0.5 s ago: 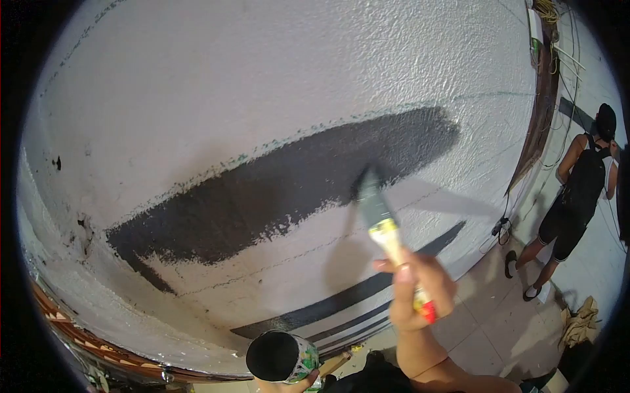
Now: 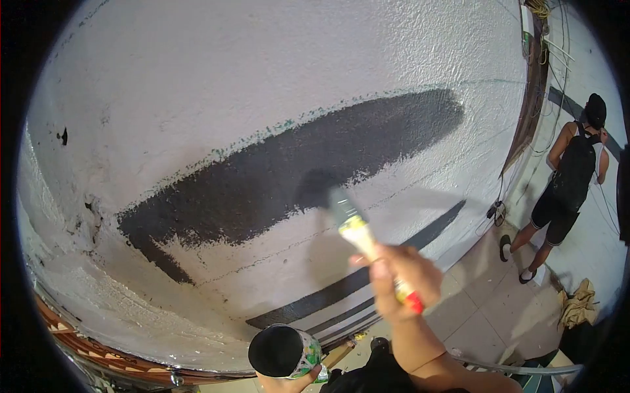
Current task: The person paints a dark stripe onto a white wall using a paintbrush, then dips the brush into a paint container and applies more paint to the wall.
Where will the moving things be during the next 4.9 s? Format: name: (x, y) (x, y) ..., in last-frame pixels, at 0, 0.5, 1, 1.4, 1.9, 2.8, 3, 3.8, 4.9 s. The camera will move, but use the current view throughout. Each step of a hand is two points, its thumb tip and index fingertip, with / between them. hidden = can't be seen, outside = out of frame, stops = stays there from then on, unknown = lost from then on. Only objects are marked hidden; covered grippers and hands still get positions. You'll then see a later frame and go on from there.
paintbrush with yellow, red-tipped handle: (359, 236) (369, 238) (405, 219) (458, 193) (429, 201) (453, 189) (440, 200) (448, 202) (389, 242)
green and white paint container: hidden (283, 352) (282, 348) (286, 345) (296, 343) (300, 340) (299, 340) (296, 341) (287, 349)
right hand: (371, 259)/(375, 242) (393, 269)/(387, 255) (416, 251)/(419, 233) (469, 215)/(470, 199) (444, 223)/(444, 208) (469, 210)/(466, 199) (457, 221)/(454, 209) (467, 216)/(464, 213) (411, 254)/(410, 249)

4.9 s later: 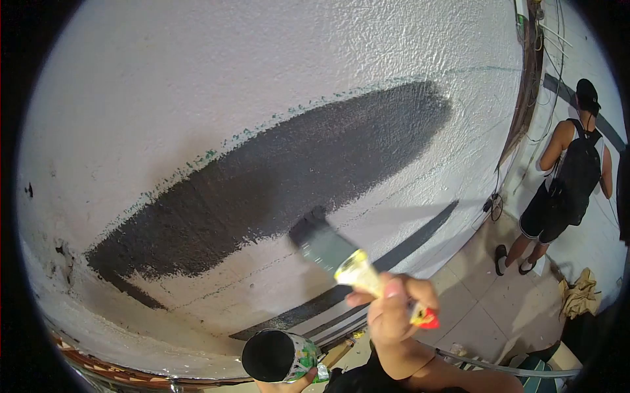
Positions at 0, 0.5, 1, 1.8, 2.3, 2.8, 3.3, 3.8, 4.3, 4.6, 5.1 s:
paintbrush with yellow, red-tipped handle: (357, 270) (370, 259) (356, 268) (384, 251) (437, 214) (278, 317) (465, 204) (363, 260) (337, 307) (282, 381) (262, 387)
green and white paint container: (279, 357) (278, 357) (280, 356) hidden hidden hidden hidden hidden (270, 364) (264, 371) (270, 378)
right hand: (383, 285)/(383, 277) (408, 276)/(395, 265) (384, 290)/(384, 277) (415, 272)/(397, 261) (444, 244)/(455, 222) (293, 339)/(288, 325) (467, 226)/(474, 210) (378, 289)/(380, 269) (378, 330)/(371, 307) (295, 377)/(302, 374) (265, 384)/(272, 385)

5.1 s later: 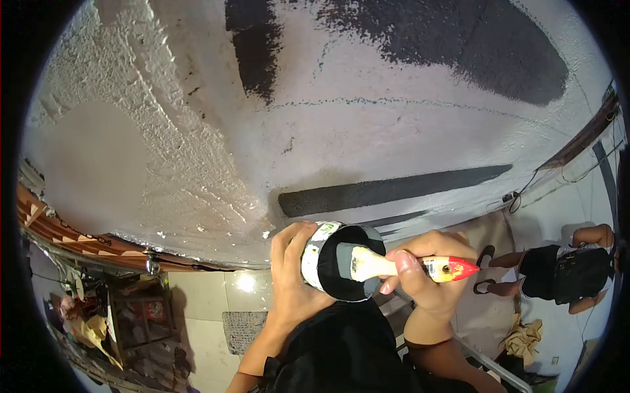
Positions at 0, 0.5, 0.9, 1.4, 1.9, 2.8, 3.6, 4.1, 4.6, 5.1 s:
paintbrush with yellow, red-tipped handle: (379, 264) (385, 254) (380, 257) (383, 260) (391, 247) (363, 264) (396, 269) (427, 253) (410, 252) (408, 248)
green and white paint container: (342, 261) (350, 254) (349, 253) (343, 261) (321, 258) (329, 265) (344, 267) (350, 255) (360, 250) (364, 253)
left hand: (348, 275)/(314, 226) (358, 272)/(323, 216) (356, 270)/(323, 216) (350, 278)/(317, 226) (331, 286)/(298, 229) (338, 284)/(304, 232) (351, 287)/(320, 233) (359, 281)/(327, 223) (356, 278)/(338, 219) (358, 282)/(342, 221)
right hand: (395, 256)/(397, 260) (402, 245)/(404, 249) (391, 250)/(398, 253) (400, 251)/(403, 255) (427, 222)/(416, 233) (368, 258)/(382, 263) (412, 260)/(417, 262) (471, 234)/(457, 245) (451, 229)/(435, 240) (446, 221)/(432, 234)

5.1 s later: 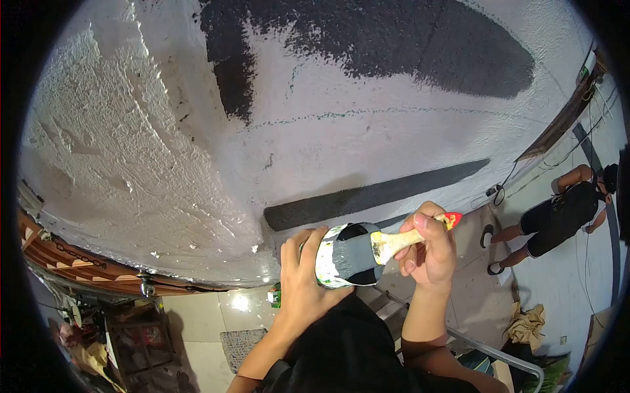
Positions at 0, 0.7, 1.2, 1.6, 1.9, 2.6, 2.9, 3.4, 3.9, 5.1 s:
paintbrush with yellow, red-tipped handle: (388, 246) (401, 272) (402, 267) (405, 264) (421, 260) (411, 244) (414, 239) (415, 180) (481, 154) (362, 164)
green and white paint container: (348, 255) (335, 262) (340, 269) (345, 267) (336, 254) (346, 238) (351, 243) (315, 246) (294, 268) (268, 283)
left hand: (347, 284)/(324, 228) (343, 283)/(306, 232) (345, 287)/(313, 235) (350, 288)/(320, 234) (347, 283)/(310, 229) (351, 265)/(314, 210) (356, 269)/(325, 214) (340, 273)/(291, 223) (325, 290)/(270, 242) (304, 301)/(265, 265)
right hand: (421, 217)/(410, 230) (415, 303)/(414, 285) (410, 294)/(415, 279) (414, 292)/(418, 277) (442, 283)/(447, 261) (448, 231)/(435, 234) (449, 227)/(436, 230) (447, 212)/(443, 197) (489, 176)/(491, 175) (376, 201)/(393, 190)

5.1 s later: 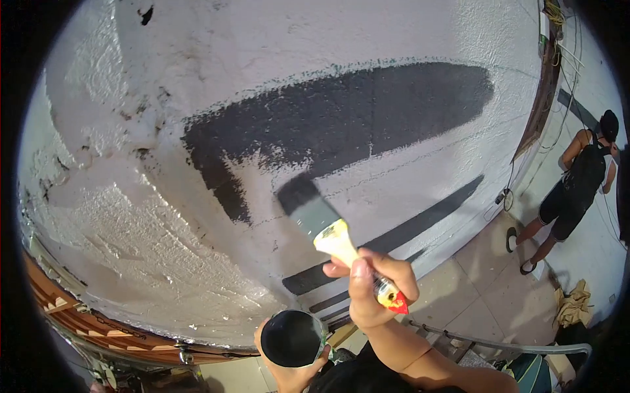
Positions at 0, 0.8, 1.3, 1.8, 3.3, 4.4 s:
paintbrush with yellow, red-tipped handle: (337, 242) (313, 223) (276, 233) (275, 243) (305, 213) (324, 215)
green and white paint container: (293, 339) (268, 353) (268, 355) (266, 355) (267, 347) (270, 348)
left hand: (327, 350)/(289, 325) (303, 363)/(247, 334) (301, 366)/(244, 337) (300, 370)/(243, 336) (298, 363)/(247, 329) (302, 363)/(252, 330)
right hand: (353, 267)/(366, 255) (326, 257)/(338, 242) (301, 262)/(295, 253) (298, 268)/(289, 261) (321, 244)/(324, 234) (334, 246)/(340, 234)

